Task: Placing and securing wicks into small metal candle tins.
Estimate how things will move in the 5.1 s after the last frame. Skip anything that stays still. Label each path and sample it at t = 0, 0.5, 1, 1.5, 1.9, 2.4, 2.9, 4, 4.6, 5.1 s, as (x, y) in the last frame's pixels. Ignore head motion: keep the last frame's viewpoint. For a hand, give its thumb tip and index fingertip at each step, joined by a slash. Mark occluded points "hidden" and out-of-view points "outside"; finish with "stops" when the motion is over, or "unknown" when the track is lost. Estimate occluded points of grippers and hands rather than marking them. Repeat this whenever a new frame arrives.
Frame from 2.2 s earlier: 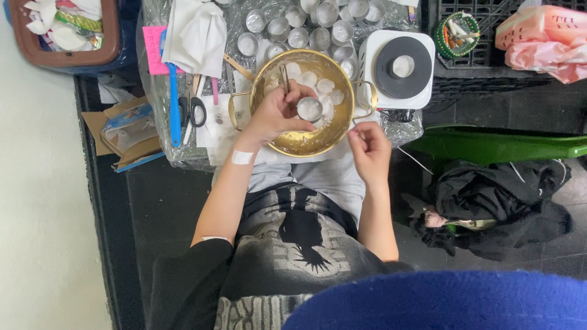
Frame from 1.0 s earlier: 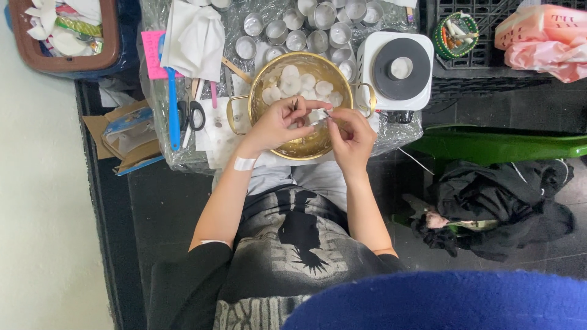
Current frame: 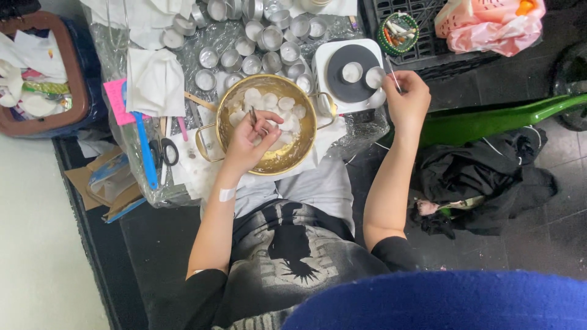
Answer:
metal tweezers: (254, 119) (259, 126) (263, 127) (268, 122) (269, 124) (270, 124) (271, 126) (272, 126) (287, 118) (338, 74)
pink-handled metal pick: (393, 76) (397, 85) (404, 83) (409, 119) (392, 77) (388, 72) (393, 76) (383, 76) (392, 76) (389, 78)
left hand: (279, 134)/(267, 131) (258, 134)/(258, 134) (264, 134)/(260, 137) (268, 132)/(264, 132) (268, 135)/(264, 134) (269, 135)/(265, 133) (270, 136)/(266, 135) (271, 137)/(267, 136) (289, 121)/(288, 104) (337, 82)/(346, 71)
right hand: (387, 78)/(393, 78) (401, 95)/(401, 90) (404, 96)/(407, 87) (402, 125)/(408, 106) (397, 67)/(388, 74) (385, 63)/(387, 71) (392, 67)/(388, 74) (382, 69)/(382, 72) (390, 66)/(391, 64) (387, 69)/(388, 69)

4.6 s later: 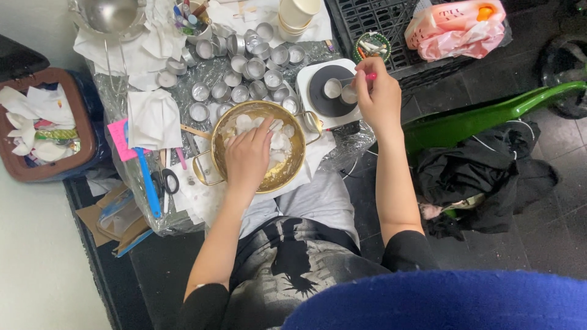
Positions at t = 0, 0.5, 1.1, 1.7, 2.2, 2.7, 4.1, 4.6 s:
metal tweezers: (271, 131) (312, 85) (312, 76) (313, 74) (314, 74) (312, 73) (307, 75) (306, 74)
left hand: (272, 134)/(270, 118) (312, 93)/(319, 81) (319, 89)/(323, 78) (320, 87)/(323, 78) (318, 87)/(322, 79) (317, 86)/(322, 77) (312, 87)/(318, 77) (312, 87)/(317, 79)

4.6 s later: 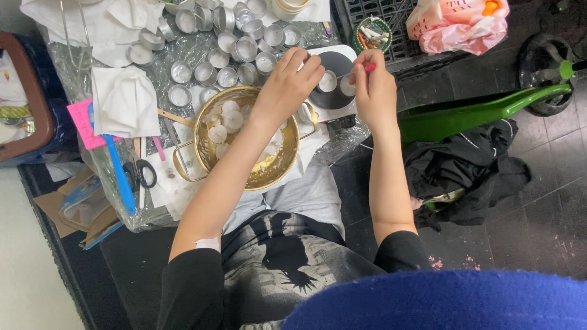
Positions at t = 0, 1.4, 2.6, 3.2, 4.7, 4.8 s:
pink-handled metal pick: (359, 71) (347, 71) (346, 71) (350, 74) (354, 74) (358, 71)
right hand: (360, 63)/(359, 62) (344, 65)/(345, 63) (342, 67)/(344, 65) (347, 68)/(348, 64) (351, 67)/(350, 66) (356, 64)/(354, 63)

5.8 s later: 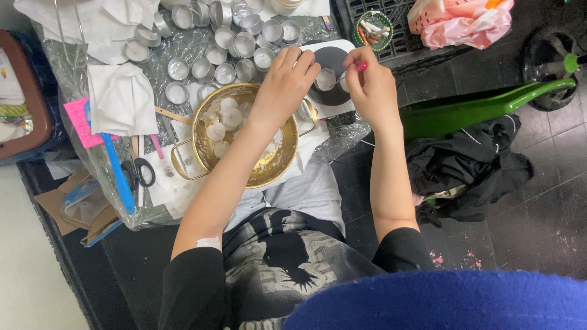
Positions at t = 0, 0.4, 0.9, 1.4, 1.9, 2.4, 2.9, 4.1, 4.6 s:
metal tweezers: hidden hidden hidden hidden hidden (309, 78) (255, 128) stops
pink-handled metal pick: (351, 73) (353, 65) (349, 68) (354, 71) (357, 67) (374, 72) (378, 81) (349, 63) (342, 71)
left hand: (308, 77)/(311, 69) (306, 77)/(310, 68) (307, 77)/(311, 68) (306, 76)/(310, 67) (306, 77)/(310, 67) (298, 76)/(307, 66) (249, 133)/(249, 125) (251, 138)/(250, 129) (252, 137)/(250, 130)
right hand: (350, 65)/(350, 63) (352, 58)/(351, 56) (347, 61)/(345, 60) (351, 63)/(349, 63) (357, 59)/(357, 58) (380, 64)/(377, 62) (382, 73)/(379, 72) (348, 57)/(346, 55) (339, 66)/(337, 62)

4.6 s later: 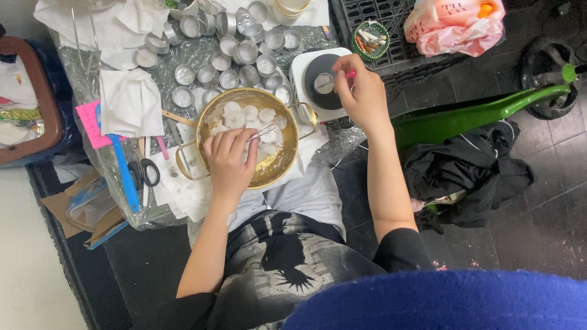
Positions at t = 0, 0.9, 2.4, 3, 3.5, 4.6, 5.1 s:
pink-handled metal pick: (342, 78) (347, 66) (356, 77) (352, 79) (351, 75) (350, 68) (346, 78)
right hand: (340, 72)/(338, 69) (345, 59)/(343, 58) (356, 70)/(355, 67) (354, 71)/(353, 69) (353, 69)/(352, 65) (349, 62)/(348, 58) (344, 72)/(343, 68)

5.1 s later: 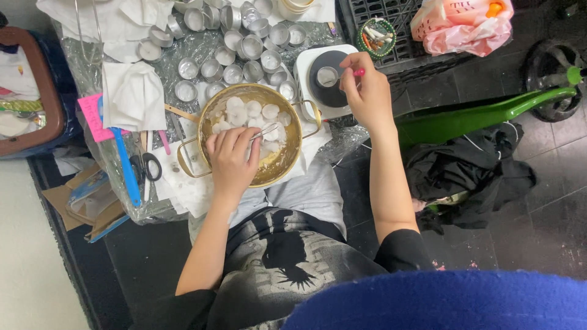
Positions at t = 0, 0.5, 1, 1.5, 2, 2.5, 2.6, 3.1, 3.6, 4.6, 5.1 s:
metal tweezers: (262, 132) (261, 132) (261, 133) (289, 97) (312, 75) hidden hidden hidden hidden hidden hidden
pink-handled metal pick: (349, 75) (354, 68) (344, 69) (366, 75) (356, 63) (352, 54) (354, 60) (350, 56) (351, 51) (356, 63) (356, 67)
left hand: (258, 140)/(257, 131) (257, 140)/(256, 132) (257, 140)/(256, 132) (287, 103)/(288, 94) (306, 75)/(311, 68) (310, 75)/(315, 62) (310, 72)/(315, 60) (316, 74)/(316, 69) (318, 75)/(319, 70) (312, 71)/(316, 58) (313, 67)/(315, 57)
right hand: (347, 69)/(347, 65) (355, 60)/(354, 57) (342, 63)/(340, 60) (367, 66)/(364, 64) (357, 56)/(356, 51) (351, 48)/(352, 54) (355, 53)/(355, 58) (347, 51)/(347, 56) (348, 43)/(344, 51) (356, 56)/(353, 64) (356, 60)/(353, 68)

